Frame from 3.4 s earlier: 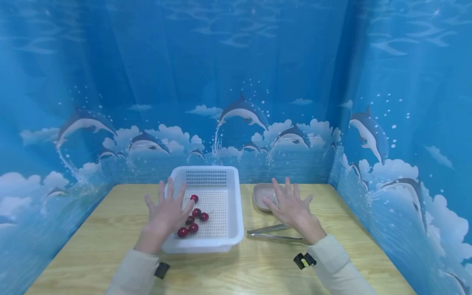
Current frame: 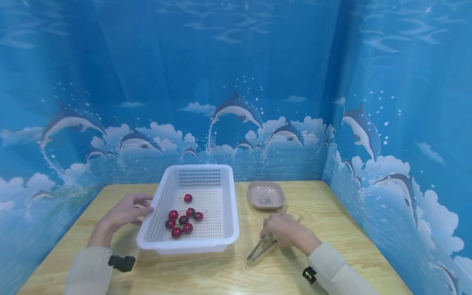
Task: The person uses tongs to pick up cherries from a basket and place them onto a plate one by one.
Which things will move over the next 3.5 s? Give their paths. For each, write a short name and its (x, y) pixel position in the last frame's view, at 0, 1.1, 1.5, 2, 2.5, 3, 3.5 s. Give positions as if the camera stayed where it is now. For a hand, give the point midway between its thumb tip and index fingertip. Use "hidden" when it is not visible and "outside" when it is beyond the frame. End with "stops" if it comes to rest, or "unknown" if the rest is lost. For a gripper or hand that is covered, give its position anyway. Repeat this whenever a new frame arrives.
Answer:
metal tongs: (269, 239) (272, 245) (273, 245) (282, 242) (276, 232) (271, 232) (271, 232)
right hand: (269, 243) (270, 225) (271, 231) (271, 230) (266, 232) (261, 236) (261, 238)

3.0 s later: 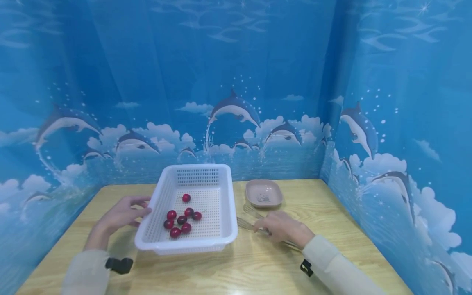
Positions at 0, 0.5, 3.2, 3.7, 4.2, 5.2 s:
metal tongs: (270, 231) (270, 231) (273, 220) (278, 202) (271, 193) (254, 187)
right hand: (260, 235) (260, 237) (269, 222) (271, 204) (264, 193) (246, 189)

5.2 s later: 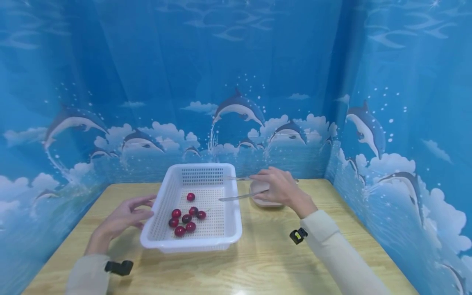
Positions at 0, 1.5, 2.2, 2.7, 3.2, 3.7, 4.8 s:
metal tongs: (258, 186) (241, 191) (234, 187) (222, 180) (215, 176) (209, 176) (204, 181)
right hand: (251, 189) (235, 193) (227, 191) (217, 185) (212, 181) (207, 180) (204, 181)

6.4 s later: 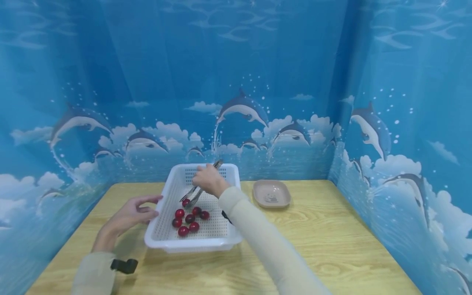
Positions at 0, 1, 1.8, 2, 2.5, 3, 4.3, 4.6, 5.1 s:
metal tongs: (200, 186) (208, 180) (225, 179) (230, 179) (246, 176) (254, 176) (265, 176) (270, 175) (281, 175)
red cherry: (186, 202) (182, 191) (196, 188) (200, 188) (213, 183) (220, 184) (231, 183) (237, 182) (247, 179)
right hand: (199, 187) (206, 178) (225, 178) (229, 179) (243, 177) (250, 178) (260, 178) (266, 177) (276, 177)

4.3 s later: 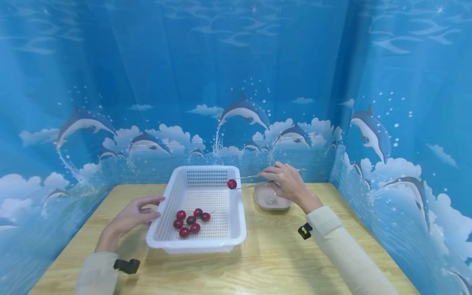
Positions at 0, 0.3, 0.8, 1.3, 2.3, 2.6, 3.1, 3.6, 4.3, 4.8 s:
metal tongs: (265, 178) (271, 177) (281, 177) (289, 177) (291, 183) (291, 183) (290, 185) (289, 186) (289, 187) (288, 183)
red cherry: (232, 184) (238, 183) (248, 181) (256, 182) (261, 185) (263, 187) (263, 189) (263, 190) (265, 194) (267, 196)
right hand: (261, 180) (266, 180) (276, 179) (283, 180) (286, 184) (287, 184) (285, 186) (285, 187) (286, 188) (281, 184)

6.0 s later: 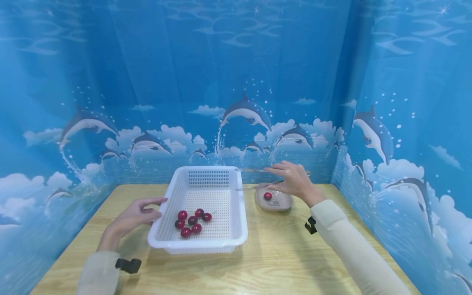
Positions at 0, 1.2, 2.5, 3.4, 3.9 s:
metal tongs: (271, 178) (253, 177) (236, 180) (221, 183) (219, 189)
right hand: (264, 180) (244, 180) (227, 184) (216, 189) (216, 195)

